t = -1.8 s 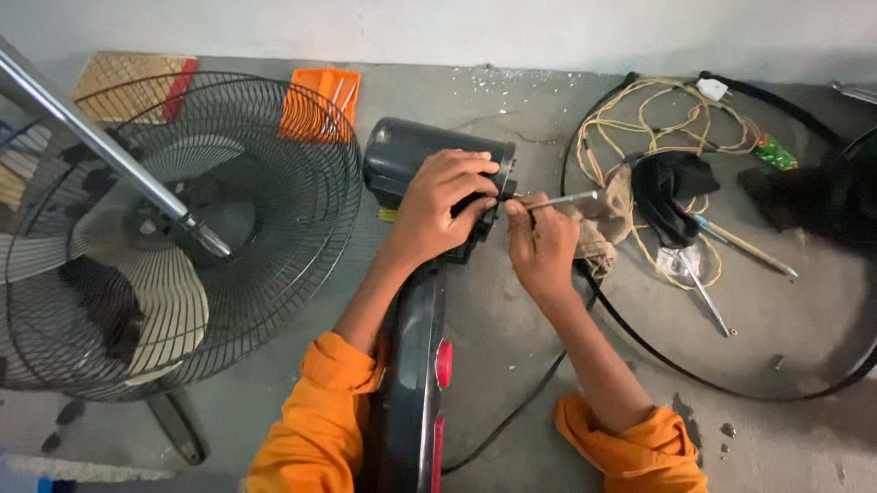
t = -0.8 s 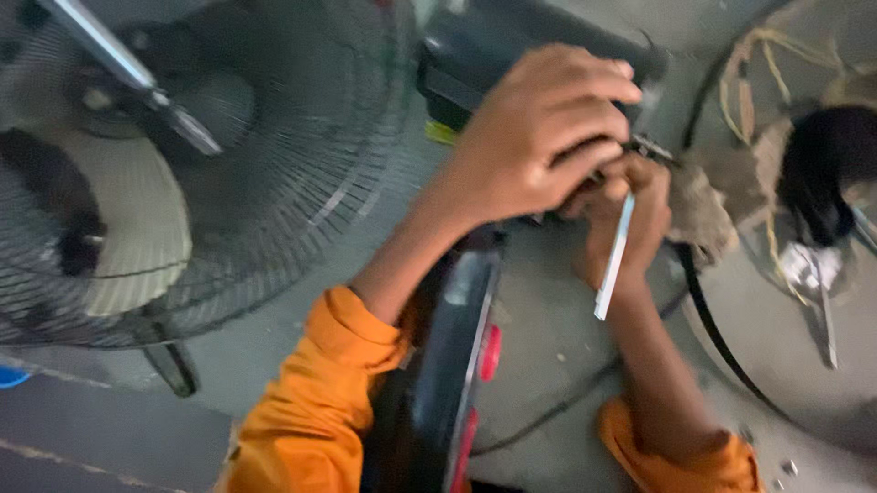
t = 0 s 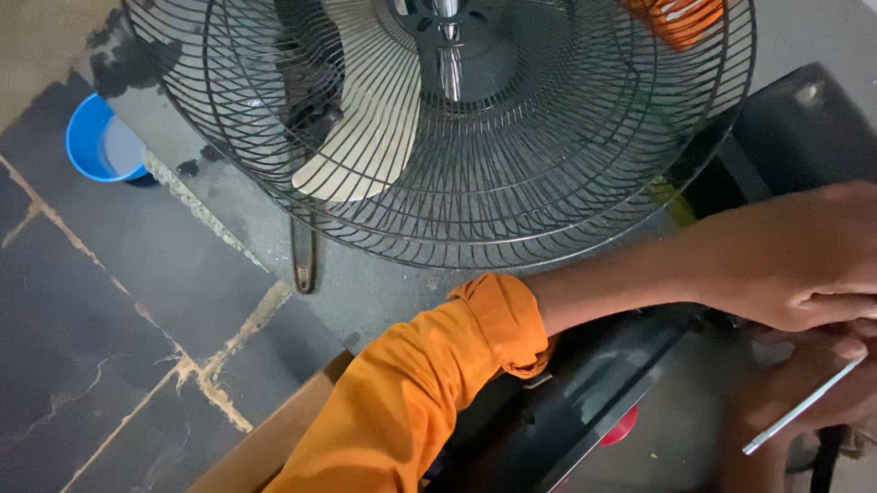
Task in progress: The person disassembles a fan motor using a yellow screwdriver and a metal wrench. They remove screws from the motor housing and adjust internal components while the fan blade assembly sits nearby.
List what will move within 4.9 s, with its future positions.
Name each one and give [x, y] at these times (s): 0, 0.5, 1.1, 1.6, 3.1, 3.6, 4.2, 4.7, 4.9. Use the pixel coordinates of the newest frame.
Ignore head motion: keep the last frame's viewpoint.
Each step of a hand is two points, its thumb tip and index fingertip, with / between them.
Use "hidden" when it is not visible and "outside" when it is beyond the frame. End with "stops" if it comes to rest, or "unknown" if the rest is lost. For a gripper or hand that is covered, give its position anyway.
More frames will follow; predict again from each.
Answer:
thin metal screwdriver shaft: [804, 404] [822, 426] outside outside outside outside outside outside outside
black fan motor housing: [826, 171] [825, 185] [833, 206] [831, 210] [859, 212] [867, 225] [867, 218] [857, 219] [851, 217]
right hand: [816, 341]/[803, 313] [845, 358]/[825, 326] outside/[861, 360] outside outside/[845, 332] outside/[835, 320] outside/[829, 324] outside/[819, 324] [875, 344]/[817, 326]

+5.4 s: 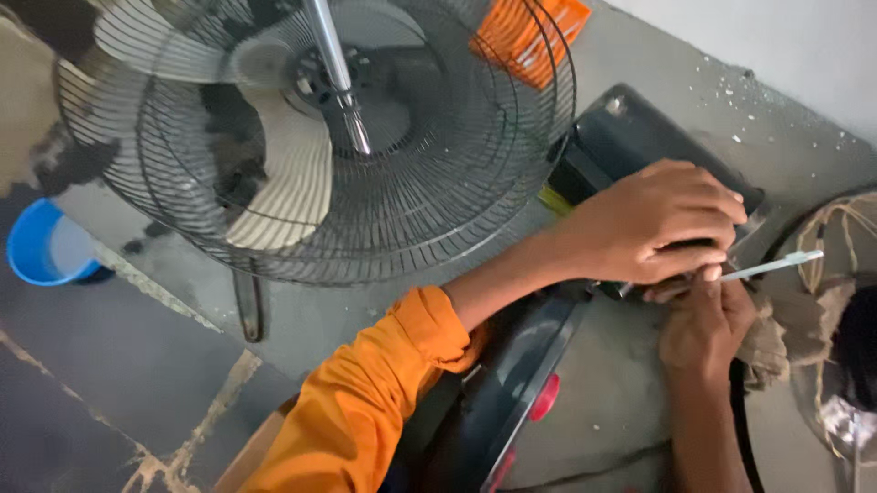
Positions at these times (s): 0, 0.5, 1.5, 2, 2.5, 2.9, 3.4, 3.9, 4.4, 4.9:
thin metal screwdriver shaft: [751, 271] [786, 291] [790, 267] [797, 281] [797, 288] [798, 281] [786, 275] [802, 269] outside outside
black fan motor housing: [658, 171] [683, 181] [658, 189] [656, 189] [662, 188] [657, 186] [656, 183] [656, 188] [674, 174] [666, 198]
left hand: [715, 262]/[712, 252] [716, 191]/[716, 132] [700, 279]/[707, 179] [705, 272]/[708, 182] [707, 272]/[710, 181] [706, 275]/[708, 184] [703, 271]/[706, 179] [705, 275]/[704, 185] [726, 255]/[727, 213] [698, 270]/[704, 239]
right hand: [715, 270]/[683, 264] [758, 283]/[741, 276] [768, 249]/[760, 239] [771, 261]/[761, 255] [763, 265]/[752, 258] [769, 263]/[758, 258] [754, 262]/[738, 258] [768, 255]/[755, 255] [853, 283]/outside outside

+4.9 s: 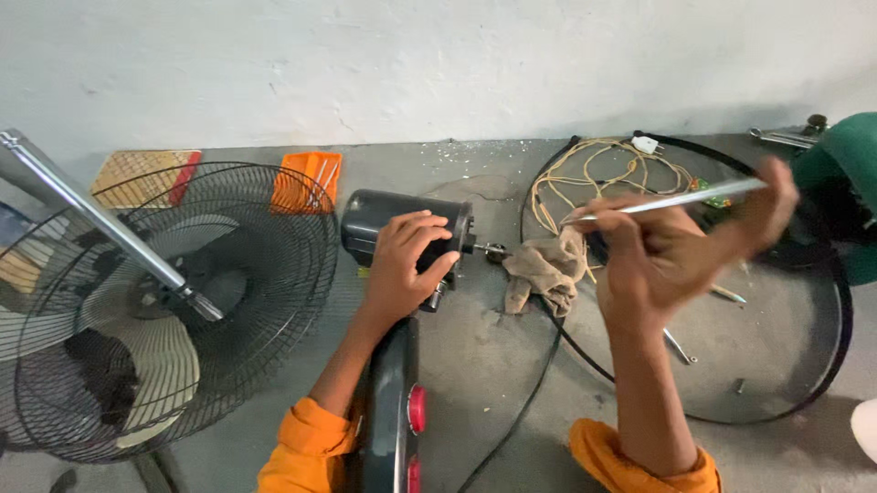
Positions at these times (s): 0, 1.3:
thin metal screwdriver shaft: [665, 203] [499, 211]
left hand: [455, 258]/[444, 239] [443, 259]/[426, 218]
right hand: [609, 206]/[762, 173] [494, 206]/[526, 194]

